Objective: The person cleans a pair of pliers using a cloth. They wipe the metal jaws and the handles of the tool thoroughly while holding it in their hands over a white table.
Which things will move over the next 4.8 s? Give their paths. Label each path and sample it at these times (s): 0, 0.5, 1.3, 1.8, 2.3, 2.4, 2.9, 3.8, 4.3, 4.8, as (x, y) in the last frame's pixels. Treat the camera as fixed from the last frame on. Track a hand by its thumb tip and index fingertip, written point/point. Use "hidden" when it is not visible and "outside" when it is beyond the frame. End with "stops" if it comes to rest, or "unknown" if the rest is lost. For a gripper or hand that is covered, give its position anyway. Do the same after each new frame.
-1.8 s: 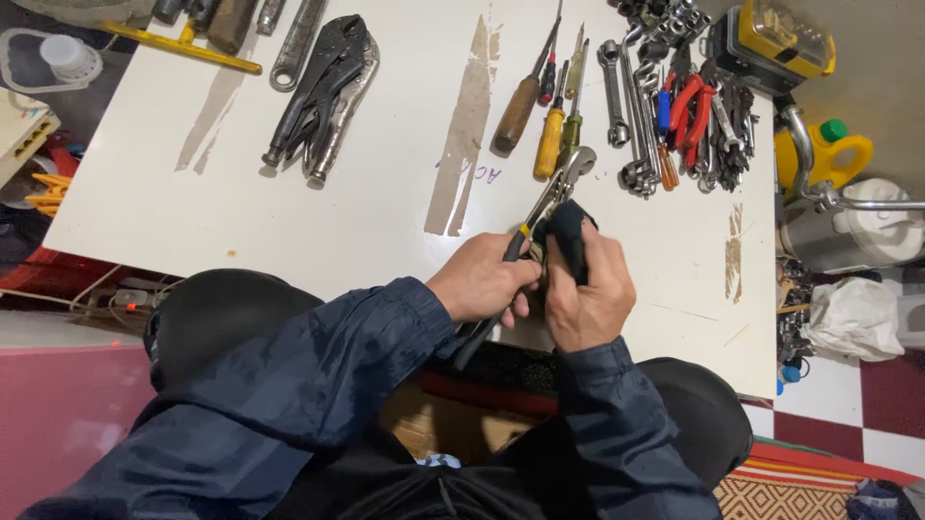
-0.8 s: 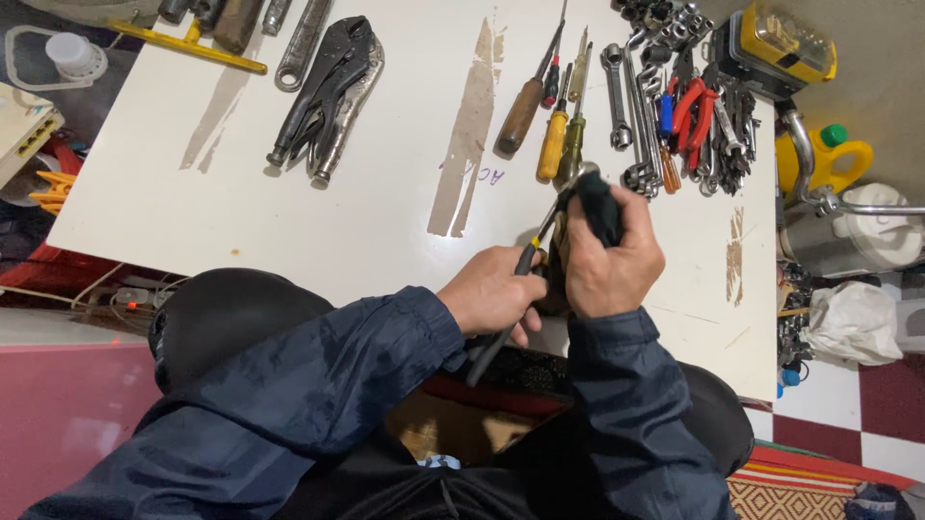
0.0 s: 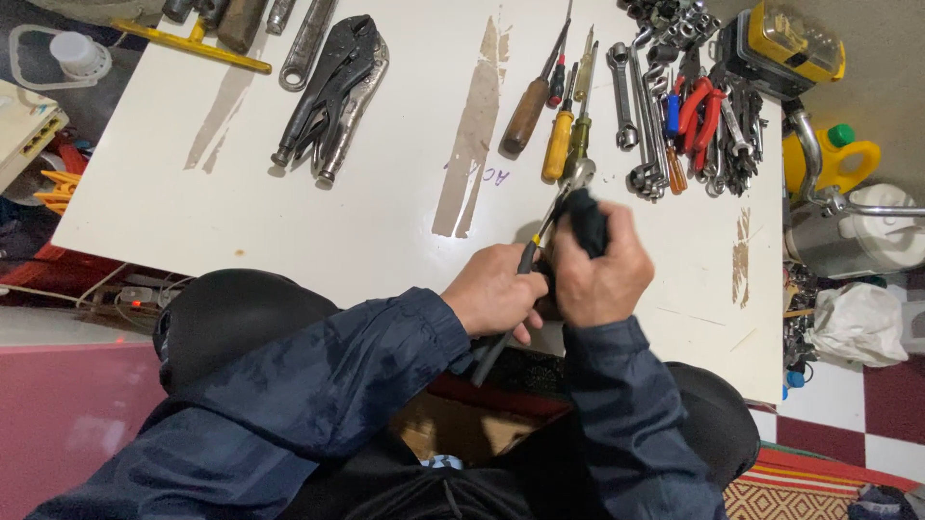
groove-joint pliers with black and yellow handles: (539, 244) (538, 248) (534, 247) (538, 240) (533, 224) (533, 223) (540, 228) (541, 232) (543, 238) (548, 243)
dark camouflage cloth: (581, 228) (594, 211) (583, 208) (586, 224) (587, 237) (591, 233) (587, 260) (593, 241) (595, 242) (601, 247)
left hand: (544, 282)/(544, 271) (548, 285)/(546, 273) (540, 284)/(542, 286) (550, 275)/(552, 276) (549, 236)/(546, 245) (548, 233)/(548, 246) (562, 227)/(557, 257) (565, 246)/(556, 257) (571, 249)/(560, 262) (572, 257)/(560, 272)
right hand: (567, 220)/(584, 211) (574, 199)/(601, 177) (572, 199)/(588, 184) (566, 216)/(587, 200) (573, 222)/(587, 207) (578, 213)/(588, 204) (581, 221)/(577, 223) (593, 204)/(608, 202) (604, 199)/(620, 192) (607, 210)/(622, 204)

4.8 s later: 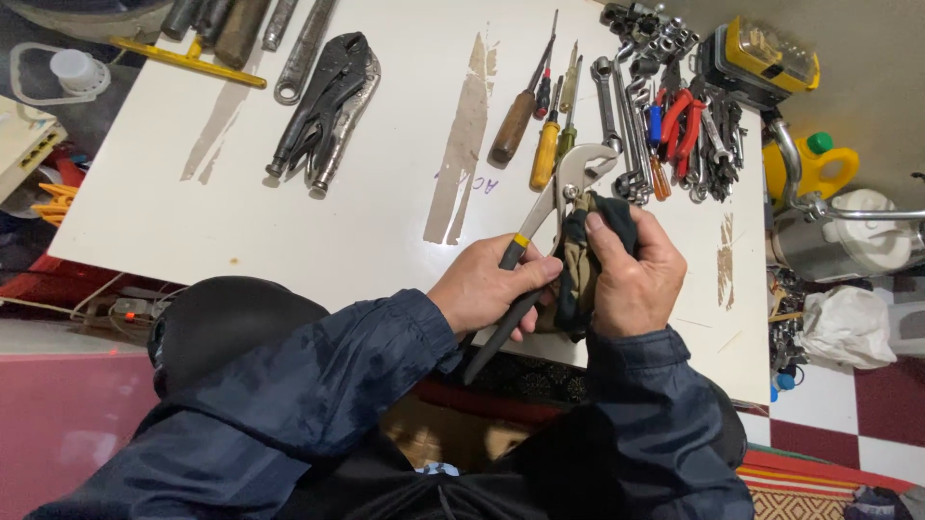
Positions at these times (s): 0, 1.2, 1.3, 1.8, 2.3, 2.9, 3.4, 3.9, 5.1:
dark camouflage cloth: (587, 251) (560, 256) (563, 243) (564, 252) (563, 257) (565, 255) (561, 253) (567, 250) (565, 222)
left hand: (558, 261)/(547, 276) (546, 272)/(541, 260) (547, 277)/(541, 264) (545, 274)/(540, 263) (545, 279)/(539, 264) (548, 278)/(539, 264) (547, 281)/(540, 266) (550, 281)/(543, 266) (544, 298)/(538, 282)
right hand: (592, 216)/(605, 210) (555, 244)/(567, 246) (555, 228)/(569, 229) (560, 239)/(568, 236) (559, 246)/(566, 246) (557, 244)/(566, 240) (558, 240)/(565, 229) (562, 242)/(569, 229) (556, 214)/(570, 203)

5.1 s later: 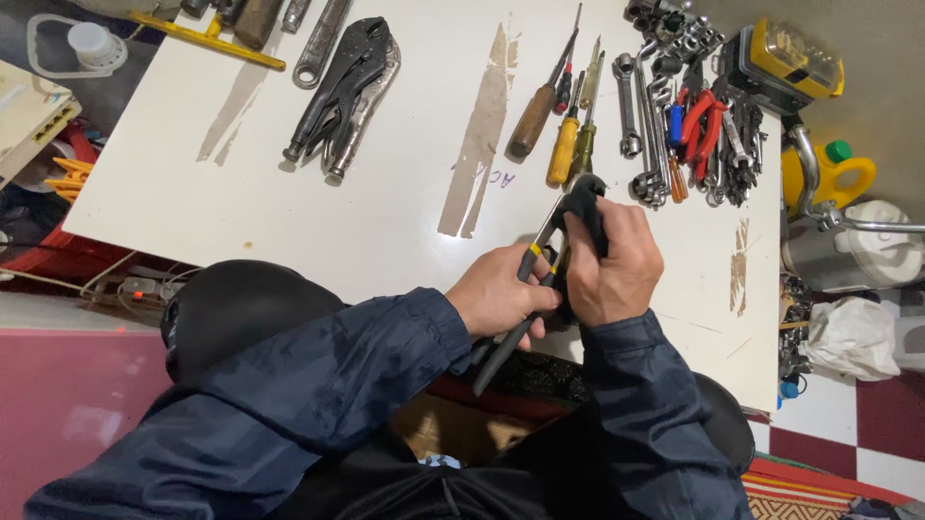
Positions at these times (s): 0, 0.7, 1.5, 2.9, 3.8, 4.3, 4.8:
groove-joint pliers with black and yellow handles: (543, 257) (546, 259) (546, 260) (547, 255) (552, 252) (555, 274) (559, 270)
dark camouflage cloth: (582, 220) (599, 222) (600, 214) (604, 206) (634, 231) (616, 199) (606, 185)
left hand: (558, 296)/(551, 279) (557, 296)/(551, 279) (560, 298)/(552, 284) (567, 294)/(559, 278) (568, 289)/(561, 273) (571, 312)/(565, 296) (576, 312)/(569, 295)
right hand: (573, 212)/(588, 201) (588, 203)/(601, 208) (593, 189)/(607, 199) (598, 194)/(609, 197) (640, 199)/(651, 192) (619, 174)/(621, 175) (620, 169)/(624, 164)

